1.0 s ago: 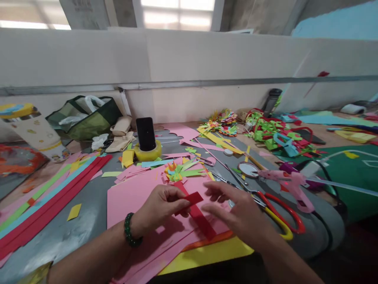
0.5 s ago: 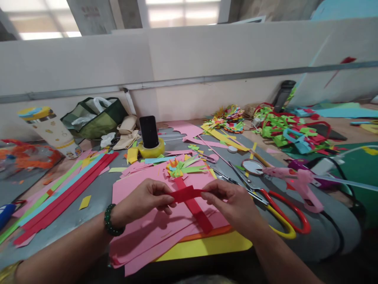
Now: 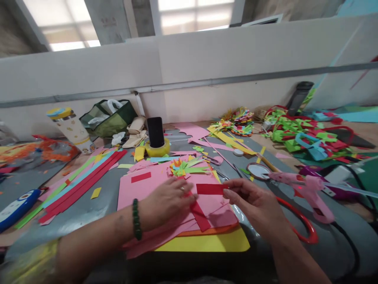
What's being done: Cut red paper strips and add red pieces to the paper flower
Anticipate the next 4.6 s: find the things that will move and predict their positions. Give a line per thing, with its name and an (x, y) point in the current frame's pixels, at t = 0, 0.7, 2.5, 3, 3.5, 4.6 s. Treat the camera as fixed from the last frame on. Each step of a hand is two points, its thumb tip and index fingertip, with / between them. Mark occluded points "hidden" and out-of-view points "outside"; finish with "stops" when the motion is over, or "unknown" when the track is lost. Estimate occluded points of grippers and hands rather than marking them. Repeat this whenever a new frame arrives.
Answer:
short red paper piece: (210, 189) (199, 200) (181, 200) stops
long red paper strip: (196, 210) (130, 171) (135, 170) stops
pink hot glue gun: (307, 189) (307, 189) (307, 189) hidden hidden (214, 194)
left hand: (183, 197)/(194, 195) (148, 192)/(156, 182) (170, 197)/(177, 189) (175, 198)/(178, 196) (177, 197)/(181, 195) (175, 198)/(180, 193)
right hand: (223, 190)/(222, 187) (210, 188)/(204, 181) unknown

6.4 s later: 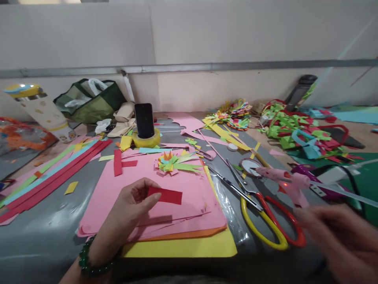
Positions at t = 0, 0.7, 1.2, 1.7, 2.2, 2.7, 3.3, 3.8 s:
short red paper piece: (165, 196) (190, 211) (192, 216) (184, 208) (182, 209) (183, 210) (184, 216) (186, 219)
left hand: (162, 192)/(159, 191) (181, 226)/(186, 209) (178, 226)/(197, 224) (183, 210)/(176, 217) (184, 209)/(173, 215) (184, 208)/(174, 210) (187, 210)/(180, 216) (189, 216)/(181, 220)

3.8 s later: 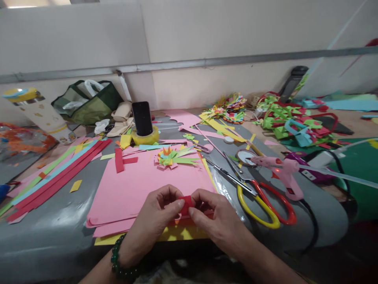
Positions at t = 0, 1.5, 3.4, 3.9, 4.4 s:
short red paper piece: (187, 205) (176, 196) (169, 187) (170, 188) (170, 191)
red and yellow scissors: (253, 189) (243, 189) hidden hidden (229, 210)
left hand: (189, 201)/(183, 206) (179, 191)/(170, 194) (166, 186)/(157, 164) stops
right hand: (187, 208)/(188, 214) (238, 188)/(240, 190) unknown

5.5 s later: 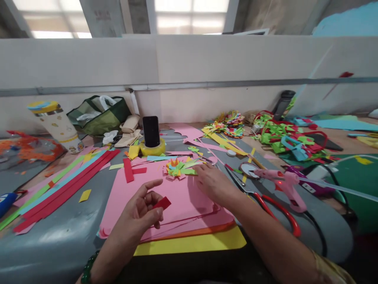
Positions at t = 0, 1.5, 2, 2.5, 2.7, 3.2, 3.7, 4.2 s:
short red paper piece: (162, 204) (184, 208) (187, 206) (184, 203) stops
pink hot glue gun: (286, 183) (286, 183) (253, 178) (219, 173) (204, 173) (199, 172) stops
left hand: (167, 205)/(162, 181) (184, 212)/(185, 204) (188, 208)/(190, 205) (184, 207)/(188, 205) stops
right hand: (199, 176)/(195, 173) (286, 194)/(296, 202) unknown

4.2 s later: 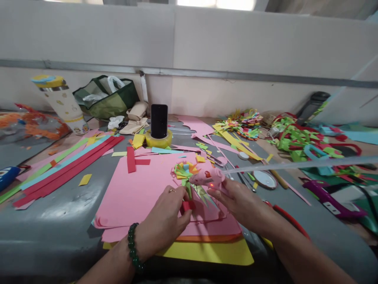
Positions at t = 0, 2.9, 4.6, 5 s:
short red paper piece: (188, 206) (185, 179) stops
pink hot glue gun: (210, 177) (266, 185) hidden (307, 195)
left hand: (186, 209)/(191, 208) (178, 182)/(188, 179) (174, 184)/(177, 178) (179, 186)/(177, 174)
right hand: (210, 188)/(222, 200) (260, 195)/(271, 213) unknown

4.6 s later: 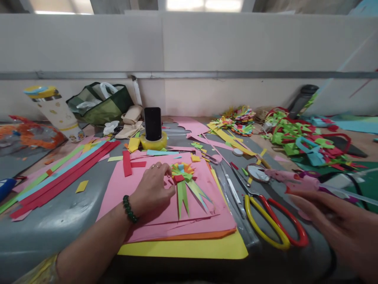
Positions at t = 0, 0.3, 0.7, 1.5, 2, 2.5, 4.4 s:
left hand: (169, 184)/(171, 179) (174, 187)/(172, 174) (173, 185)/(179, 163) (175, 186)/(179, 168) (175, 187)/(179, 168) (175, 187)/(179, 168) (182, 166)/(177, 171)

